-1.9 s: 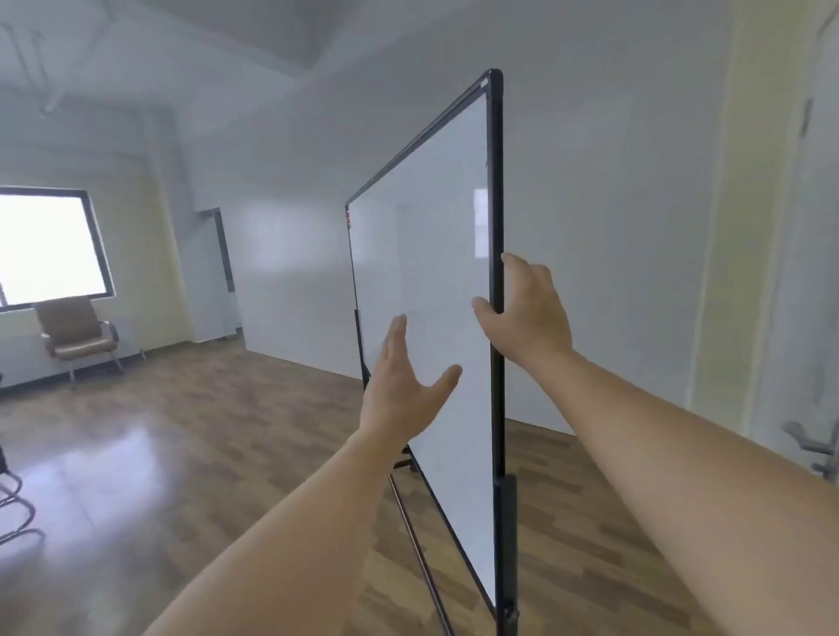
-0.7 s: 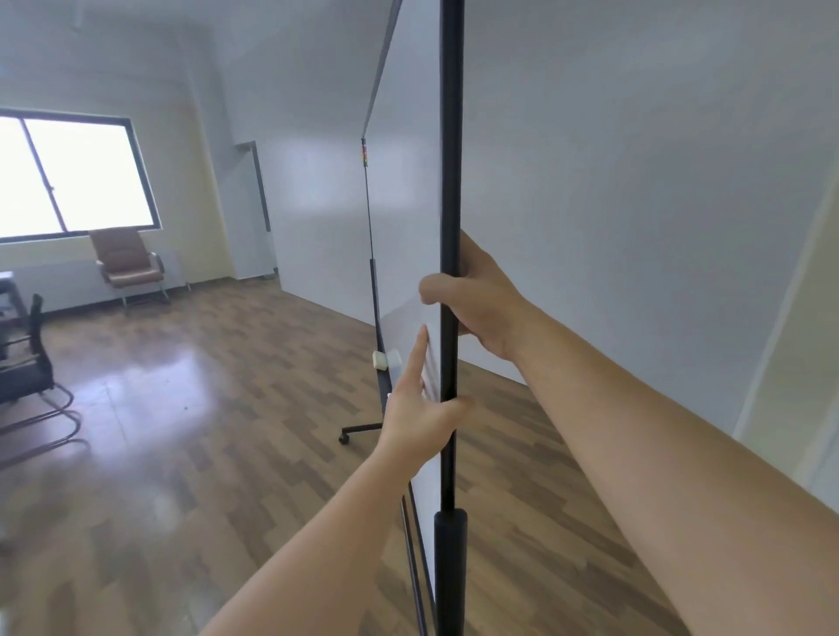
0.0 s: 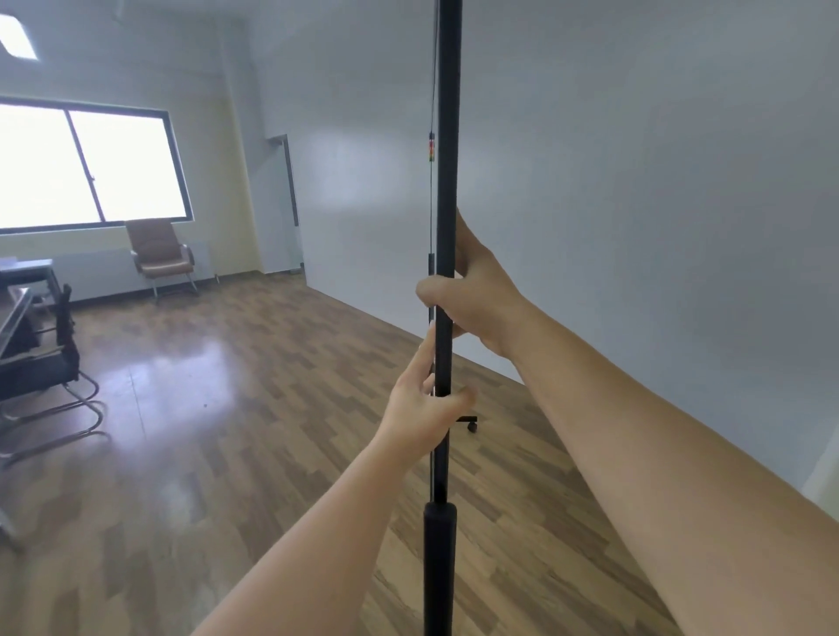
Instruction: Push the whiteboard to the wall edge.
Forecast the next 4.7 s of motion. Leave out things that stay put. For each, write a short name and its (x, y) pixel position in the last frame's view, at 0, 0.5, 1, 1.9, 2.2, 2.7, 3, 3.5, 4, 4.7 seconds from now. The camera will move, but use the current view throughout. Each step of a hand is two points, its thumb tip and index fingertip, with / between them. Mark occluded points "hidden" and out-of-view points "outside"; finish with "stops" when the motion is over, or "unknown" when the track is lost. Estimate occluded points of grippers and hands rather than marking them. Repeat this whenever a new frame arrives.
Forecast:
rolling whiteboard with black frame: (443, 328) (472, 292) (552, 267) (589, 241) (597, 238) (611, 232) (604, 227) (588, 220) (559, 218) (509, 213)
left hand: (469, 390)/(455, 320) (488, 342)/(471, 286) (566, 314)/(550, 265) (606, 272)/(588, 241) (617, 262)/(595, 236) (632, 251)/(614, 227) (623, 249)/(606, 225) (609, 239)/(589, 221) (577, 235)/(561, 218) (524, 227)/(510, 213)
right hand: (425, 292)/(427, 200) (460, 263)/(460, 211) (547, 245)/(545, 200) (595, 227)/(587, 200) (602, 221)/(594, 190) (620, 217)/(609, 189) (616, 213)/(605, 194) (597, 210)/(590, 193) (567, 206)/(561, 190) (516, 203)/(511, 189)

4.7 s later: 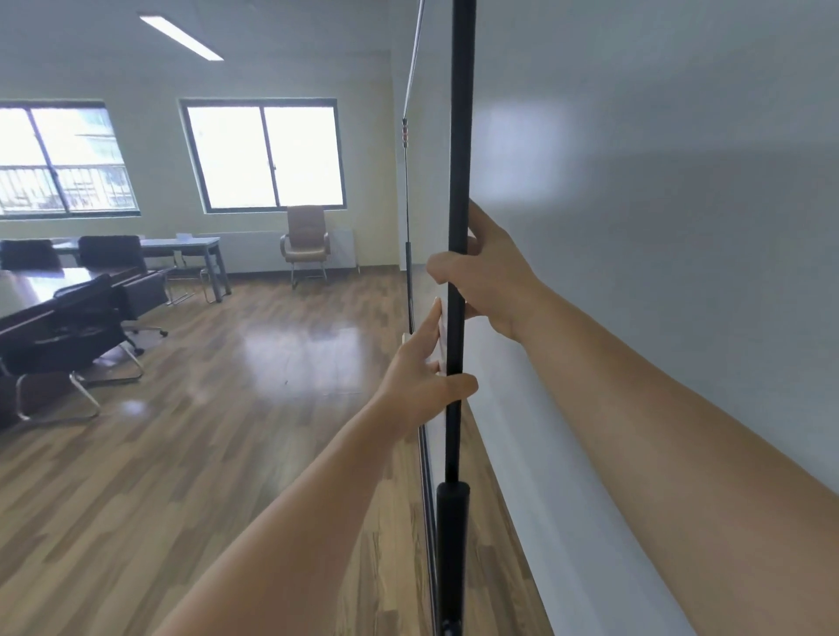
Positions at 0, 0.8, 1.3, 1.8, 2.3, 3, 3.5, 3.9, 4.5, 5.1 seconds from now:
rolling whiteboard with black frame: (446, 302) (433, 235) (426, 221) (419, 210) (416, 205) (410, 199) (405, 196) stops
left hand: (470, 392)/(452, 304) (440, 277)/(436, 241) (433, 249)/(430, 224) (425, 234)/(420, 213) (420, 225)/(420, 207) (414, 216)/(412, 201) (409, 213)/(408, 199) (408, 209)/(408, 198) stops
right hand: (432, 270)/(436, 198) (422, 214)/(428, 180) (418, 203)/(422, 176) (415, 200)/(414, 181) (411, 194)/(412, 177) (407, 191)/(407, 178) (403, 189)/(403, 178) stops

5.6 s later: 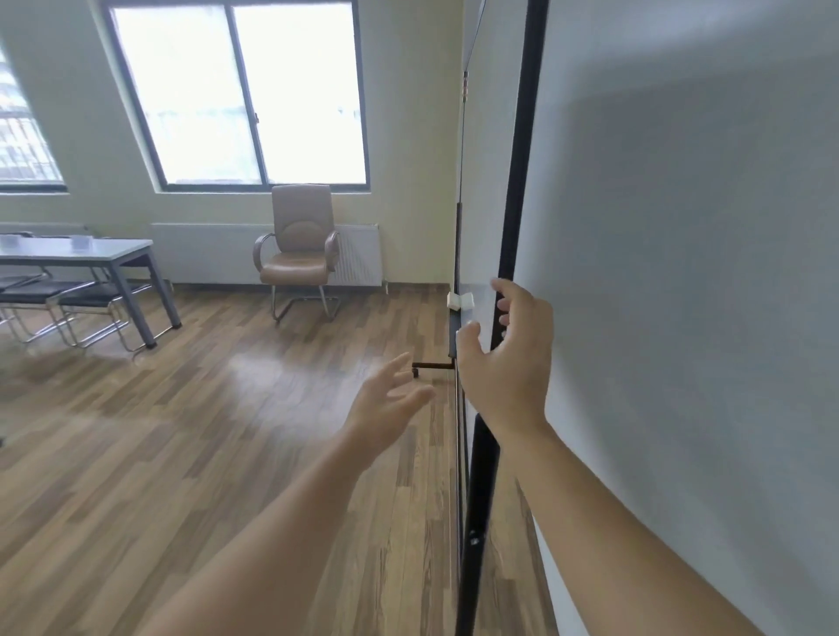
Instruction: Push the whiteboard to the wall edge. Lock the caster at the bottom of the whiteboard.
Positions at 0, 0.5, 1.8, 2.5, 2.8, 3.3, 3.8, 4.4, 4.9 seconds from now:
rolling whiteboard with black frame: (488, 249) outside stops
left hand: (434, 385)/(407, 348) (339, 476)/(331, 460) outside outside outside outside outside outside outside
right hand: (470, 320)/(493, 282) (368, 458)/(372, 438) outside outside outside outside outside outside outside

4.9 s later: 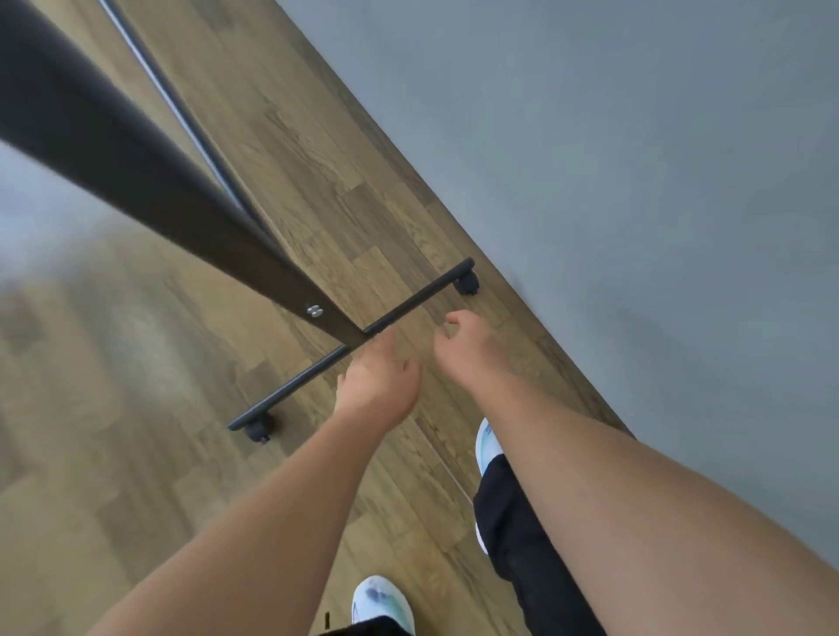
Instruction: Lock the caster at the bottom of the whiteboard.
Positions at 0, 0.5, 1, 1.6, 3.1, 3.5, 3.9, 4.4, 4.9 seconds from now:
right hand: (443, 329)/(449, 308) (196, 376)/(273, 240) unknown

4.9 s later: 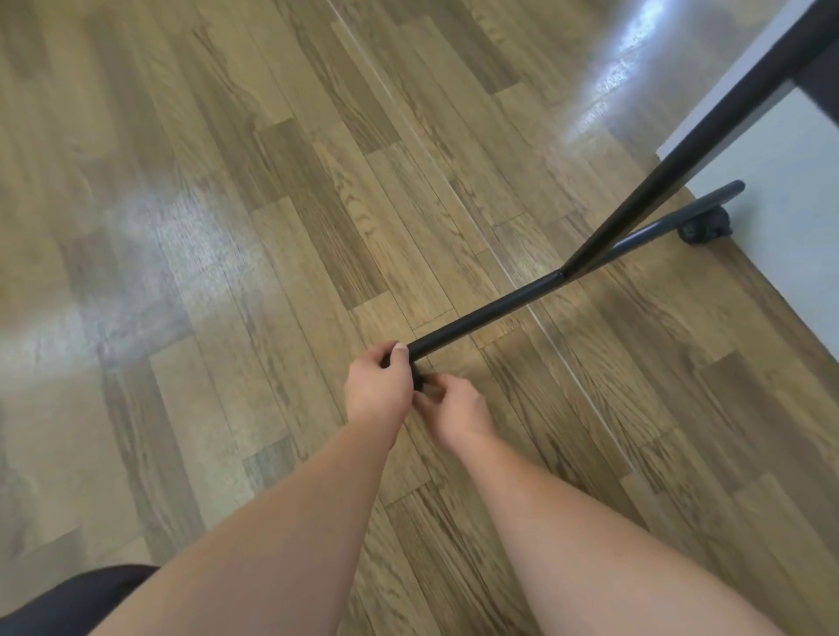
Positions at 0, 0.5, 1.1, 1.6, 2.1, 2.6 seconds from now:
left hand: (397, 346)/(400, 341) (404, 344)/(395, 326) (608, 292)/(573, 219) (655, 309)/(569, 228) (659, 301)/(574, 224) (661, 302)/(576, 225)
right hand: (409, 389)/(416, 378) (459, 378)/(465, 363) (604, 310)/(632, 290) (641, 287)/(699, 246) (666, 274)/(733, 231) (659, 281)/(687, 267)

